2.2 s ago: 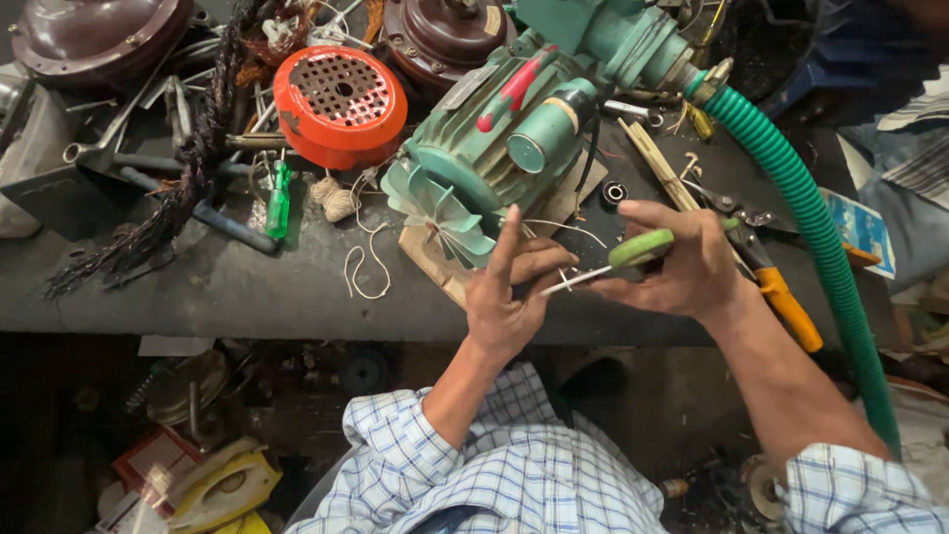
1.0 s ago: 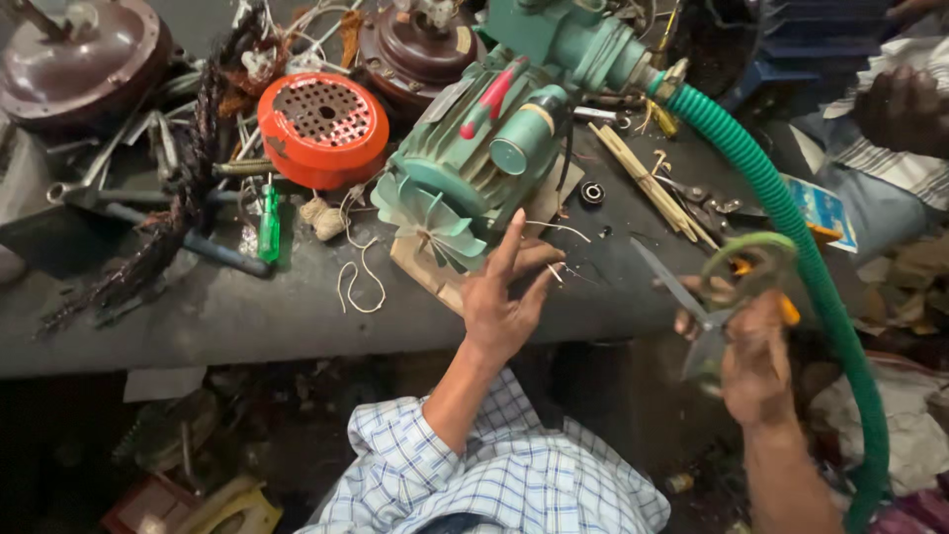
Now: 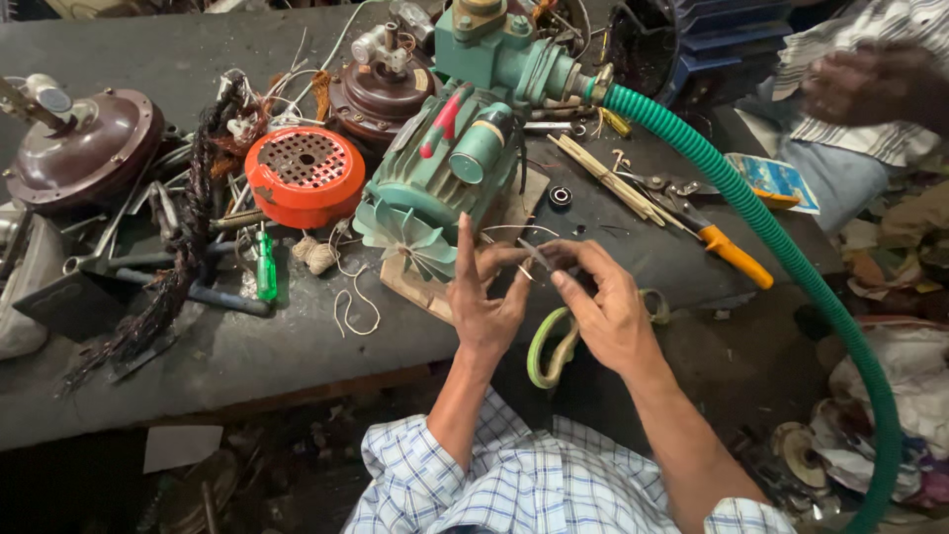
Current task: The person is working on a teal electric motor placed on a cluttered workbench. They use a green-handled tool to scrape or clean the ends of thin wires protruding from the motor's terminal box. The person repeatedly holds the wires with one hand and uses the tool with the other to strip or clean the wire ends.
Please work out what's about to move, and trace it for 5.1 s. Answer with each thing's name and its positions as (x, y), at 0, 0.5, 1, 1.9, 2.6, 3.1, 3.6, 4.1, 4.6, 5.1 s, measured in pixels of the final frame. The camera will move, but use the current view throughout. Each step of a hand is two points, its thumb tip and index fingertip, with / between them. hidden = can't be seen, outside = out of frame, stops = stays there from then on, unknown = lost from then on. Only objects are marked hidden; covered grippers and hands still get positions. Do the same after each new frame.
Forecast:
green-handled scissors: (581, 300) (573, 312) (646, 292) (584, 241) (587, 236) (657, 260) (575, 253) (594, 275) (659, 308) (595, 275)
left hand: (529, 266)/(458, 217) (525, 266)/(466, 218) (523, 266)/(467, 220) (514, 272)/(483, 219) (520, 258)/(469, 212) (518, 261)/(471, 211) (514, 260)/(463, 213) (517, 259)/(470, 213) (517, 264)/(466, 215) (513, 265)/(459, 215)
right hand: (558, 276)/(548, 252) (553, 290)/(546, 258) (646, 263)/(650, 234) (545, 268)/(587, 191) (562, 265)/(583, 191) (613, 289)/(636, 208) (562, 287)/(572, 206) (552, 281)/(623, 223) (581, 299)/(648, 247) (545, 295)/(629, 210)

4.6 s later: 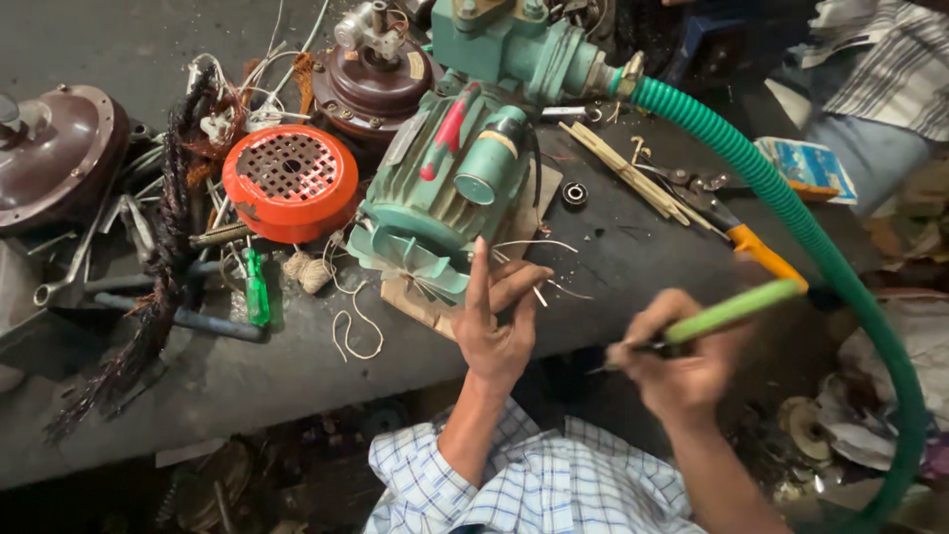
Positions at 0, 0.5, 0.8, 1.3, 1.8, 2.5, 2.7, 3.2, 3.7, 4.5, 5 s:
green-handled scissors: (690, 332) (618, 297) (712, 306) (669, 330) (597, 314) (591, 333) (614, 335) (709, 315) (591, 261) (595, 262) (594, 249)
left hand: (530, 284)/(473, 238) (526, 285)/(465, 239) (529, 281)/(468, 237) (534, 284)/(465, 238) (530, 286)/(460, 241) (532, 285)/(467, 242) (534, 286)/(466, 245) (532, 285)/(488, 241) stops
right hand: (602, 322)/(675, 261) (562, 318)/(656, 224) (680, 324)/(776, 238) (624, 324)/(613, 299) (567, 296)/(557, 271) (565, 306)/(554, 276) (594, 294)/(590, 264) (672, 358)/(670, 266) (558, 284)/(588, 215) (572, 274)/(586, 215) (575, 278)/(581, 202)

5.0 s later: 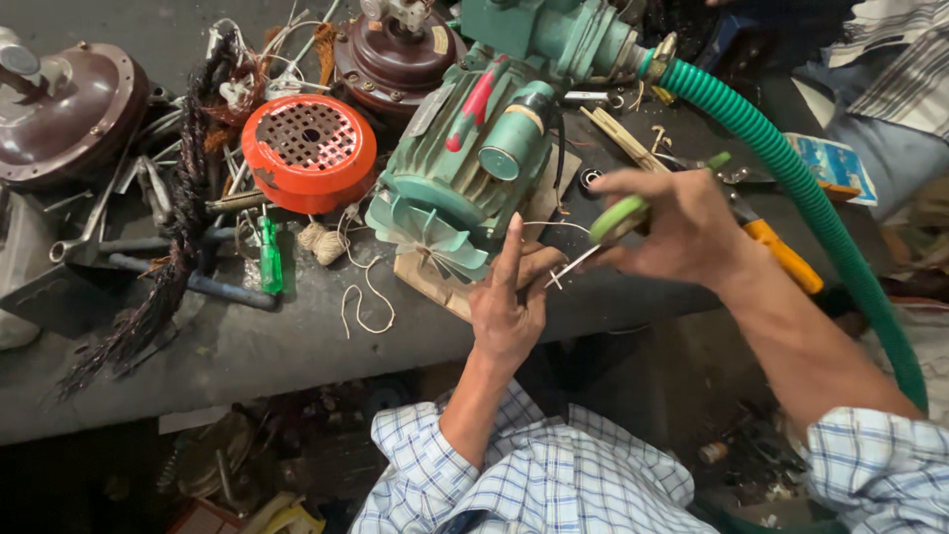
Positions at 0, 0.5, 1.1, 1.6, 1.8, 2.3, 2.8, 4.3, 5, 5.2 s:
green-handled scissors: (611, 234) (772, 301) (658, 344) (596, 317) (597, 317) (606, 342) (702, 301) (723, 265) (750, 307) (692, 305)
right hand: (589, 263)/(602, 185) (693, 321)/(731, 248) (645, 327)/(631, 293) (577, 288)/(572, 258) (576, 289)/(569, 263) (596, 309)/(592, 264) (710, 266)/(726, 225) (658, 294)/(732, 187) (663, 327)/(765, 209) (641, 308)/(705, 260)

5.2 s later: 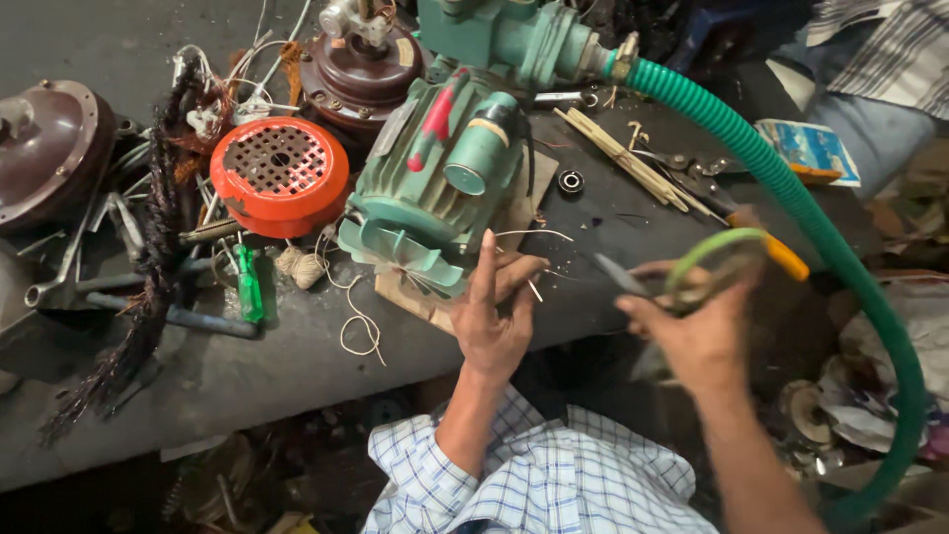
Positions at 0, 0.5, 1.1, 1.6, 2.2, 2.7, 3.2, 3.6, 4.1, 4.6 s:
green-handled scissors: (679, 297) (591, 281) (716, 290) (649, 266) (720, 293) (616, 286) (629, 325) (607, 320) (692, 343) (666, 266)
left hand: (528, 276)/(484, 229) (515, 274)/(461, 230) (528, 270)/(475, 222) (528, 273)/(476, 220) (531, 273)/(460, 224) (527, 274)/(461, 224) (530, 272)/(465, 226) (533, 274)/(464, 231) (537, 277)/(500, 229) (532, 278)/(495, 231)
right hand: (628, 304)/(689, 250) (550, 289)/(616, 222) (742, 283)/(676, 244) (583, 285)/(557, 262) (658, 289)/(646, 275) (571, 286)/(556, 263) (605, 308)/(595, 266) (588, 295)/(580, 265) (696, 356)/(664, 284) (636, 272)/(700, 191)

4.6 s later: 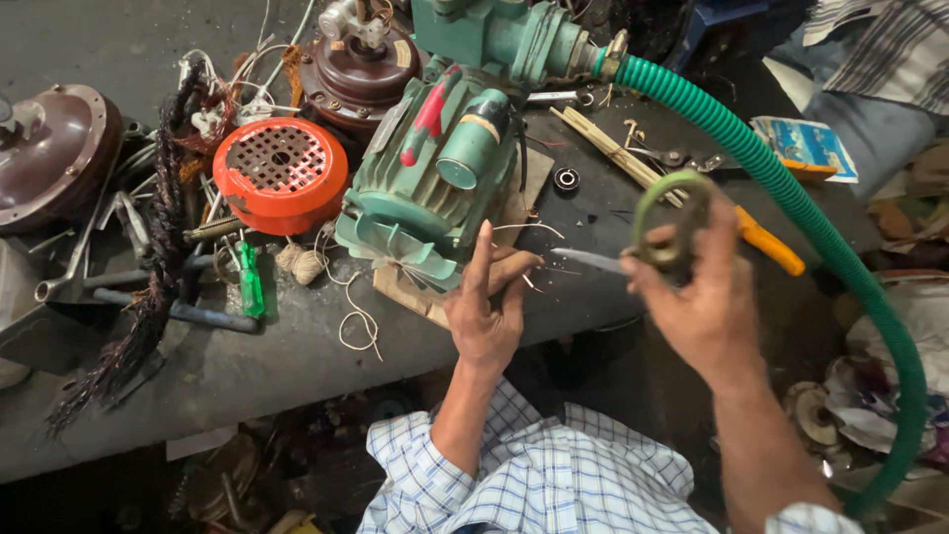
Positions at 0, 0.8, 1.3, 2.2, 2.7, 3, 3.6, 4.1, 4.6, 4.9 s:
green-handled scissors: (652, 258) (710, 308) (586, 245) (695, 363) (618, 366) (617, 360) (618, 359) (663, 355) (737, 265) (713, 225)
thin white motor lead wire: (528, 280) (525, 281) (528, 285) (518, 259) (525, 257) (525, 257) (525, 257) (537, 262) hidden hidden
left hand: (522, 272)/(483, 224) (521, 270)/(473, 221) (519, 271)/(473, 222) (534, 269)/(478, 234) (487, 287)/(437, 245) (460, 303)/(420, 254) (493, 307)/(457, 261) (528, 281)/(531, 238) (548, 243)/(578, 184) (546, 241)/(579, 182)
right hand: (623, 264)/(685, 183) (613, 308)/(655, 265) (554, 280)/(585, 184) (650, 376)/(713, 315) (608, 386)/(621, 335) (606, 378)/(617, 328) (609, 376)/(616, 326) (654, 382)/(667, 314) (688, 286)/(775, 204) (656, 240)/(754, 136)

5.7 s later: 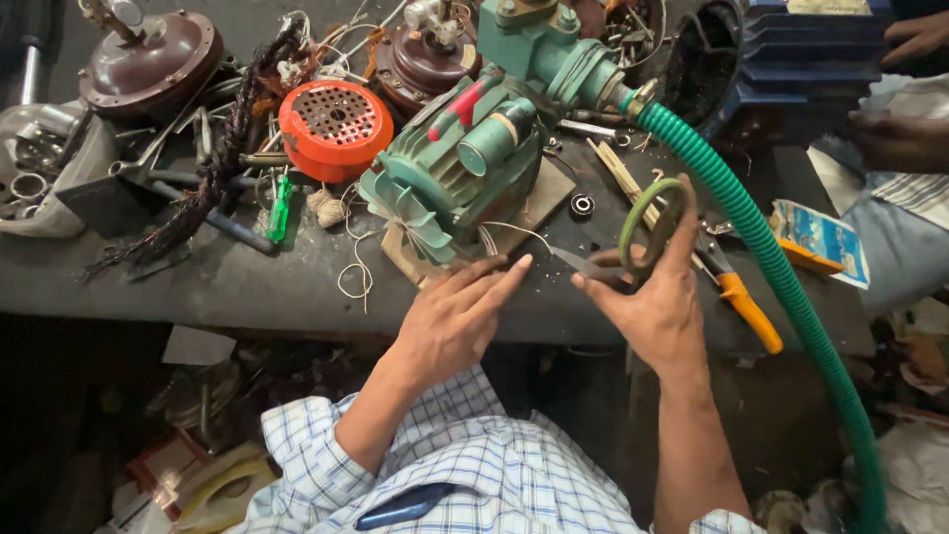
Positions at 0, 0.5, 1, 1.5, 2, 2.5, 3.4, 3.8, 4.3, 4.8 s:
green-handled scissors: (620, 261) (605, 262) (595, 257) (602, 270) (678, 277) (581, 271) (573, 258) (630, 301) (583, 285) (689, 310)
thin white motor lead wire: (520, 228) (520, 228) (531, 247) (506, 233) (539, 258) (539, 263) (533, 259) (532, 257) (533, 263) (524, 254)
left hand: (488, 312)/(524, 257) (518, 312)/(529, 251) (532, 276)/(529, 220) (545, 268)/(548, 189) (536, 262)/(489, 179) (530, 268)/(483, 194) (528, 259)/(476, 198) stops
right hand: (578, 283)/(687, 186) (567, 271)/(666, 192) (553, 265)/(647, 185) (561, 280)/(659, 200) (604, 272)/(768, 210) (541, 284)/(606, 215) (543, 276)/(593, 201) (581, 306)/(666, 229) (557, 310)/(594, 234) (775, 329)/(698, 253)

